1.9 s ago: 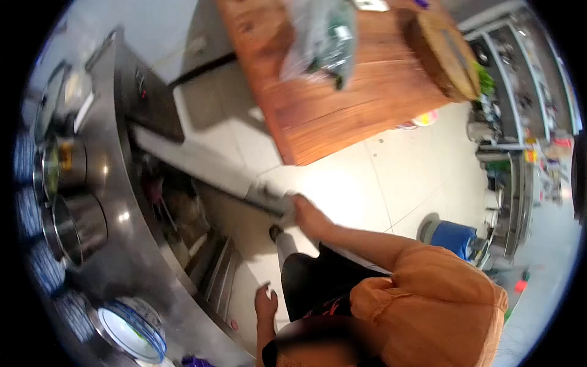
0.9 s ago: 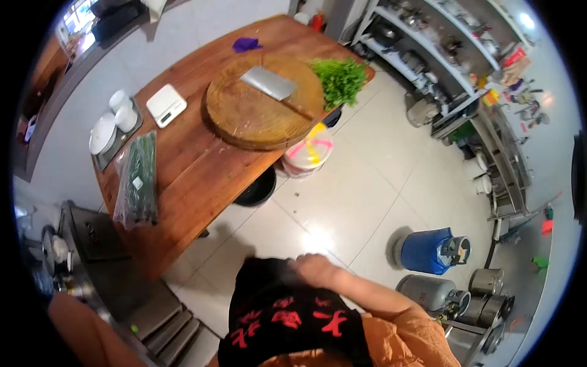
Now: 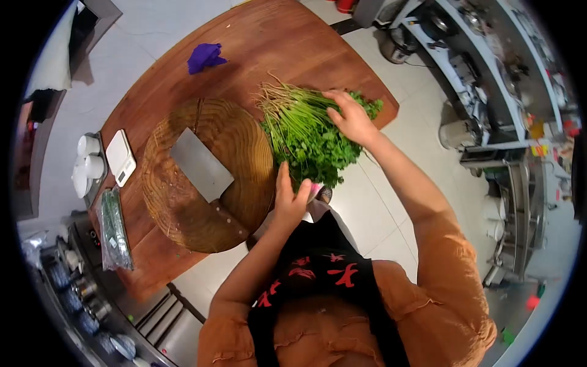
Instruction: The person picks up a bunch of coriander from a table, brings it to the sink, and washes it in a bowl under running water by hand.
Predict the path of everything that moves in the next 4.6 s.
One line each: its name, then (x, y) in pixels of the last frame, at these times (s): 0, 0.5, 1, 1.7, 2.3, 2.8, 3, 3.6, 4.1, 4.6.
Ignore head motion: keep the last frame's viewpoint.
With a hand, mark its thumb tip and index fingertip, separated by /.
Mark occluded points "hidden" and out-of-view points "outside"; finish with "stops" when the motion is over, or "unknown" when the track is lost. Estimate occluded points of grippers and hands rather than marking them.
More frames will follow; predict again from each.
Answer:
bunch of coriander: (310, 133) (308, 142) (379, 134) (507, 169) (515, 163) (508, 127) (505, 114) (481, 138) stops
metal bowl with dark interior: hidden hidden hidden hidden (501, 122) (501, 122) (501, 122) (491, 117) (487, 126) (485, 125)
left hand: (306, 182)/(285, 164) (300, 121)/(274, 137) (408, 114)/(403, 107) (531, 169)/(527, 174) (527, 160)/(528, 164) (514, 123)/(515, 122) (525, 112)/(524, 115) (491, 121)/(487, 121) (486, 127)/(481, 129) (489, 123)/(484, 125)
right hand: (330, 110)/(328, 93) (313, 104)/(322, 107) (415, 122)/(419, 120) (530, 177)/(537, 171) (535, 170)/(538, 164) (540, 143)/(542, 134) (546, 134)/(549, 128) (496, 127)/(498, 125) (493, 126)/(495, 127) (494, 129)/(494, 128)

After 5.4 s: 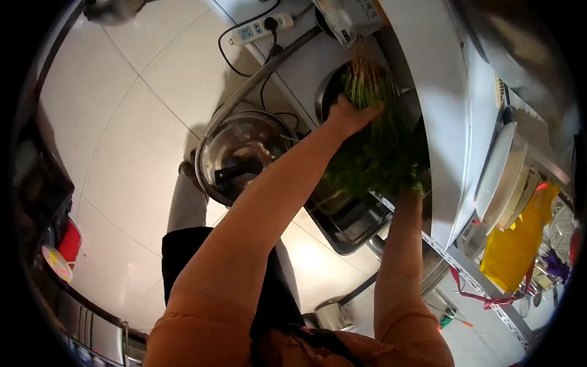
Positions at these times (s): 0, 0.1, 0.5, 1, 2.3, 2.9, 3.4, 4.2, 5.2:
bunch of coriander: (374, 133) (369, 124) (363, 126) (291, 99) (328, 366) (413, 327) (443, 282) (467, 255) (469, 253)
steel bowl with wide rim: (353, 99) (353, 99) (356, 97) (285, 56) (344, 351) (421, 311) (446, 269) (466, 239) (472, 242)
metal bowl with dark interior: (415, 133) (414, 128) (412, 124) (402, 119) (359, 82) stops
curved chrome faucet with red tie: (503, 248) (503, 248) (503, 248) (503, 248) (503, 248) (503, 248) (503, 248) (508, 230) (511, 237)
left hand: (377, 109)/(346, 98) (357, 104)/(324, 83) (330, 112)/(315, 98) (222, 76)/(218, 67) (292, 366)/(293, 352) (425, 328)/(422, 317) (499, 277)/(500, 259) (491, 233)/(495, 225) (477, 255)/(480, 245)
right hand: (417, 156)/(415, 156) (419, 154)/(418, 154) (423, 158)/(421, 158) (409, 143)/(409, 139) outside/(370, 353) (410, 330)/(417, 321) (440, 292)/(442, 286) (474, 256)/(476, 248) (458, 280)/(460, 276)

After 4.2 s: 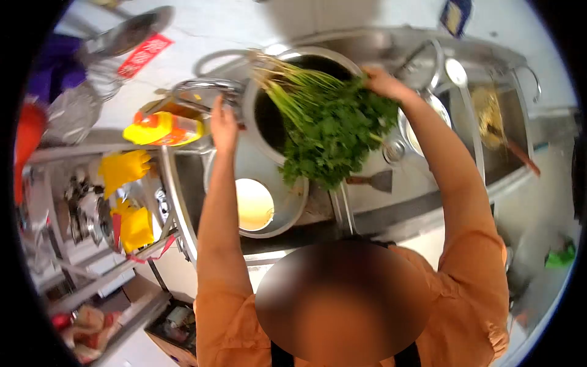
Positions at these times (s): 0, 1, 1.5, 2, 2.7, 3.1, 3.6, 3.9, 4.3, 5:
bunch of coriander: (328, 117) (322, 113) (348, 105) (335, 105) (337, 102) (332, 104) (359, 93) (351, 95) (349, 97) (340, 122)
steel bowl with wide rim: (305, 108) (298, 108) (300, 114) (303, 117) (303, 125) (303, 126) (309, 119) (313, 114) stops
left hand: (227, 107)/(220, 97) (267, 138)/(259, 121) (282, 157)/(270, 141) (283, 156)/(275, 147) (277, 162)/(271, 149) (276, 162)/(273, 151) (276, 158)/(267, 150) (283, 157)/(273, 150) (284, 155)/(278, 145) (286, 156)/(274, 143)
right hand: (361, 83)/(350, 69) (411, 142)/(408, 132) (259, 135)/(253, 113) (286, 140)/(290, 102) (299, 111)/(280, 106) (299, 134)/(294, 96) (315, 119)/(307, 103) (316, 134)/(297, 122) (324, 112)/(301, 108) (321, 107)/(300, 85)

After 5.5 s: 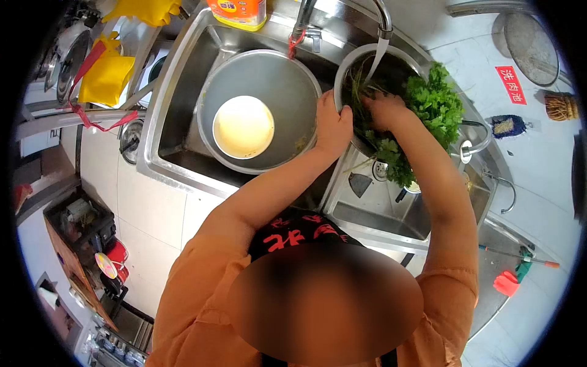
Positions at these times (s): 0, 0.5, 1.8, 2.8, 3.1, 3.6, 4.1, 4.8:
bunch of coriander: (415, 115) (425, 119) (401, 131) (399, 131) (398, 128) (398, 130) (400, 132) (406, 127)
steel bowl with wide rim: (383, 99) (387, 104) (367, 100) stops
left hand: (344, 109)/(337, 89) (357, 95)/(345, 65) (364, 74)/(355, 77) (378, 90)/(377, 82) (374, 89)/(375, 80) (378, 88)/(379, 79) (387, 105)/(383, 83) (315, 96)/(302, 71)
right hand: (373, 121)/(368, 97) (358, 147)/(369, 127) (378, 102)/(385, 72) (378, 78)/(382, 71) (378, 73)/(372, 62) (376, 59)/(378, 65) (370, 89)/(372, 75) (393, 84)/(390, 68)

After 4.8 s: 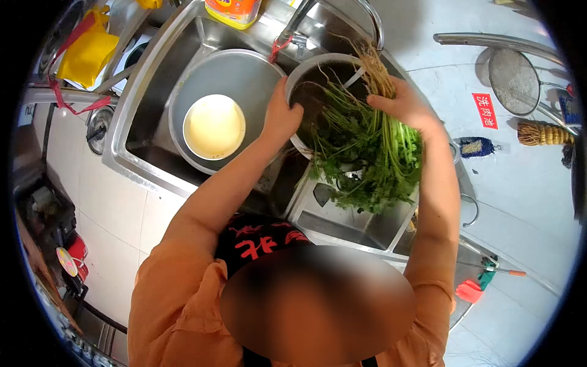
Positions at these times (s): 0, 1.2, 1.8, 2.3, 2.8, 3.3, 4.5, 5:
bunch of coriander: (381, 142) (383, 119) (389, 132) (389, 120) (381, 131) (380, 123) (370, 130) (380, 131)
steel bowl with wide rim: (339, 110) (345, 117) (345, 117) (343, 115) (353, 121) (344, 113) (338, 110) (343, 112)
left hand: (293, 103)/(284, 76) (305, 109)/(303, 90) (310, 104)/(307, 85) (310, 104)/(306, 88) (316, 102)/(314, 87) (315, 93)/(313, 78) (314, 93)/(312, 80) (315, 96)/(312, 83)
right hand: (373, 100)/(372, 85) (324, 104)/(325, 99) (321, 121)/(332, 107) (346, 122)/(346, 96) (329, 135)/(329, 112) (324, 129)/(319, 111) (355, 128)/(347, 103) (339, 115)/(347, 96)

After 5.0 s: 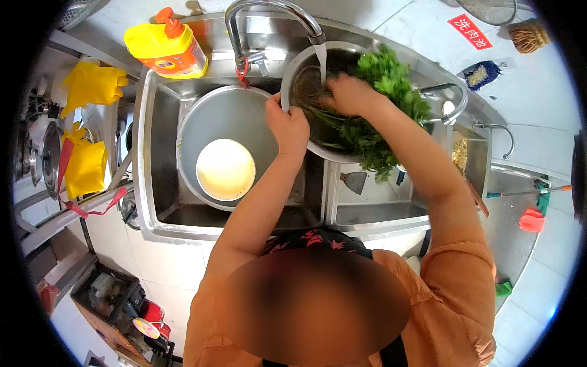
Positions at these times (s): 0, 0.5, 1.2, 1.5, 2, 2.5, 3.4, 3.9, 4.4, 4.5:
bunch of coriander: (374, 106) (369, 99) (374, 94) (368, 104) (386, 91) (371, 94) (373, 91) (377, 94) (377, 86) (381, 85)
right hand: (326, 110)/(326, 87) (325, 113)/(319, 98) (320, 117)/(316, 97) (325, 104)/(328, 69) (361, 109)/(337, 80) (337, 136)/(325, 106) (325, 109)/(323, 102) (312, 124)/(310, 91) (344, 113)/(323, 95) (347, 109)/(324, 91)

